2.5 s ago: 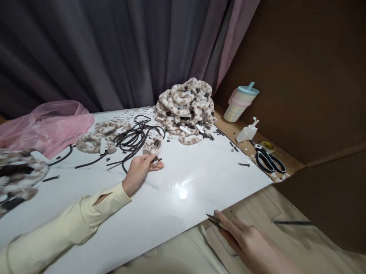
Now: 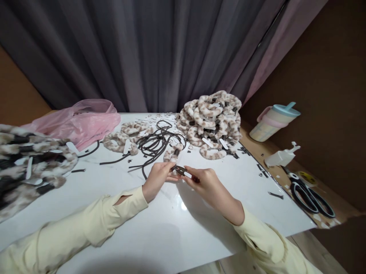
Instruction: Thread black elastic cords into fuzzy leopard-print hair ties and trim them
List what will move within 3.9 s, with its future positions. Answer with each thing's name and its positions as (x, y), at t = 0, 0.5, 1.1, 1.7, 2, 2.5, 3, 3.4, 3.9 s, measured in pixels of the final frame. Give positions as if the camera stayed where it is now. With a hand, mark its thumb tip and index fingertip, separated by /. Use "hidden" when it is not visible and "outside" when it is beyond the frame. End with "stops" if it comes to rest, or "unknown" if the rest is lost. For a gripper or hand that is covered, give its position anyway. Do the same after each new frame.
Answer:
pink-handled thread snips: (187, 174) (188, 173) (187, 174) (193, 168) (191, 172) (189, 173) (188, 174) (184, 172) (185, 170)
right hand: (187, 177)/(183, 178) (186, 175)/(184, 178) (185, 177)/(184, 179) (191, 170)/(188, 164) (189, 173)/(187, 172) (186, 174)/(184, 170) (186, 175)/(182, 170) (181, 173)/(179, 174) (181, 171)/(183, 179)

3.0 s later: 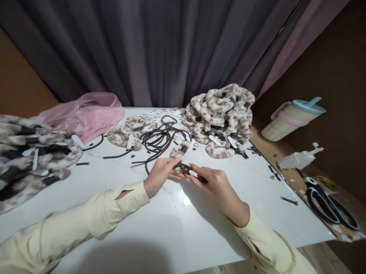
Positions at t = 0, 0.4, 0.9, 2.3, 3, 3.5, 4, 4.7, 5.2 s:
fuzzy leopard-print hair tie with black cord wrap: (180, 152) (178, 151) (175, 151) (189, 154) (190, 156) (191, 159) (191, 158) (189, 156) (186, 156)
pink-handled thread snips: (193, 173) (188, 170) (189, 168) (191, 169) (193, 167) (199, 166) stops
white glue bottle: (297, 160) (297, 160) (297, 160) (297, 160) (297, 160) (297, 160) (270, 165) (222, 174) (208, 175)
left hand: (184, 157)/(185, 166) (181, 155)/(180, 164) (184, 157)/(182, 163) (188, 161)/(187, 170) (187, 161)/(187, 170) (193, 167)/(188, 177) (192, 169)/(188, 178) (189, 163)/(186, 173) (189, 163)/(185, 174)
right hand: (191, 174)/(187, 168) (185, 171)/(183, 172) (186, 169)/(187, 178) (188, 168)/(191, 178) (195, 166)/(193, 171) (297, 174)/(351, 170) unknown

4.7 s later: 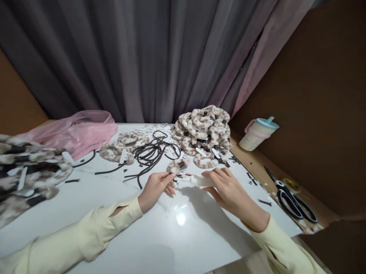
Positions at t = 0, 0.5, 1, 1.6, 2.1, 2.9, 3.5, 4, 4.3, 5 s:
white glue bottle: (205, 181) (193, 182) stops
right hand: (206, 183)/(203, 180) (196, 181)/(196, 183) stops

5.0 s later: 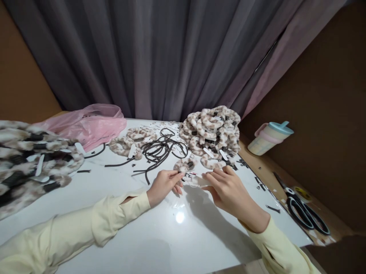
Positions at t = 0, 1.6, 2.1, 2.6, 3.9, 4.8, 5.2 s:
fuzzy leopard-print hair tie with black cord wrap: (185, 166) (185, 166) (187, 166) (187, 166) (158, 155) (170, 161) (171, 158)
pink-handled thread snips: (195, 175) (195, 175) (195, 175) (195, 175) (199, 159) (184, 173) (185, 172)
white glue bottle: (204, 182) (219, 178) (296, 172) (282, 172) stops
left hand: (187, 172)/(183, 184) (187, 171)/(182, 183) (188, 173)/(183, 181) (188, 173)/(183, 181) (158, 139)/(164, 144) (171, 153)/(181, 162) (167, 147)/(181, 160)
right hand: (205, 182)/(206, 185) (219, 179)/(218, 177) (287, 166)/(289, 168) (285, 175)/(299, 174) (197, 157)/(202, 163) (183, 179)/(177, 187) (184, 174)/(181, 187)

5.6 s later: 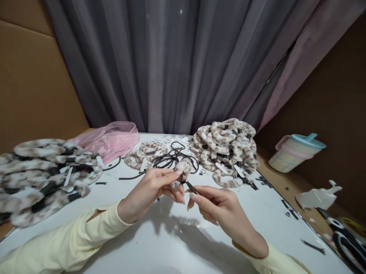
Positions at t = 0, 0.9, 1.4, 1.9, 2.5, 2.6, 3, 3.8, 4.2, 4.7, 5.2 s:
fuzzy leopard-print hair tie with black cord wrap: (181, 174) (179, 174) (179, 174) (179, 174) (178, 170) (177, 169) (173, 162) (173, 159) (173, 154) (176, 152) (176, 160)
pink-handled thread snips: (194, 190) (194, 188) (194, 189) (192, 190) (188, 185) (188, 185) (184, 176) (182, 171) (184, 168) (186, 165) (189, 163)
left hand: (182, 172)/(185, 186) (181, 168)/(183, 181) (181, 171)/(185, 181) (185, 172)/(188, 185) (184, 169)/(187, 181) (184, 168)/(187, 180) (180, 162)/(181, 174) (180, 157)/(183, 166) (178, 152)/(180, 161) (175, 145)/(179, 153) (174, 148)/(179, 154)
right hand: (192, 194)/(190, 207) (194, 192)/(191, 204) (193, 194)/(191, 204) (193, 197)/(192, 204) (193, 195)/(188, 180) (192, 194)/(188, 180) (188, 180)/(186, 186) (184, 174)/(181, 175) (182, 171)/(182, 175) (185, 167)/(191, 179) (185, 166)/(196, 178)

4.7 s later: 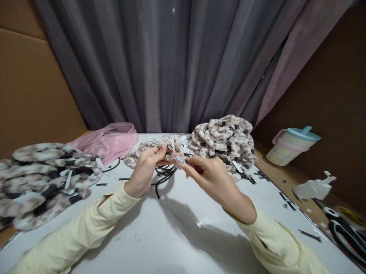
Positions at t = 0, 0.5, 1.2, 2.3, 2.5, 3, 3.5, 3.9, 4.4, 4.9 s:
fuzzy leopard-print hair tie with black cord wrap: (173, 150) (173, 157) (175, 204) (188, 214) (191, 211) (195, 215) (194, 204) (198, 200) (195, 204) (197, 205)
pink-handled thread snips: (183, 161) (186, 160) (231, 203) (240, 207) stops
left hand: (171, 143)/(176, 151) (170, 146)/(176, 152) (180, 207)/(180, 209) (183, 208)/(193, 197) (182, 209)/(191, 203) (183, 213)/(191, 206) (180, 203)/(195, 203) (188, 204)/(191, 212) (189, 206)/(193, 203) (190, 205)/(190, 215)
right hand: (182, 164)/(188, 175) (183, 163)/(193, 174) (233, 205)/(238, 209) (190, 212)/(187, 224) (192, 209)/(189, 221) (194, 212)/(194, 225) (193, 205)/(195, 216) (203, 208)/(193, 209) (195, 201)/(198, 218) (200, 209)/(201, 220)

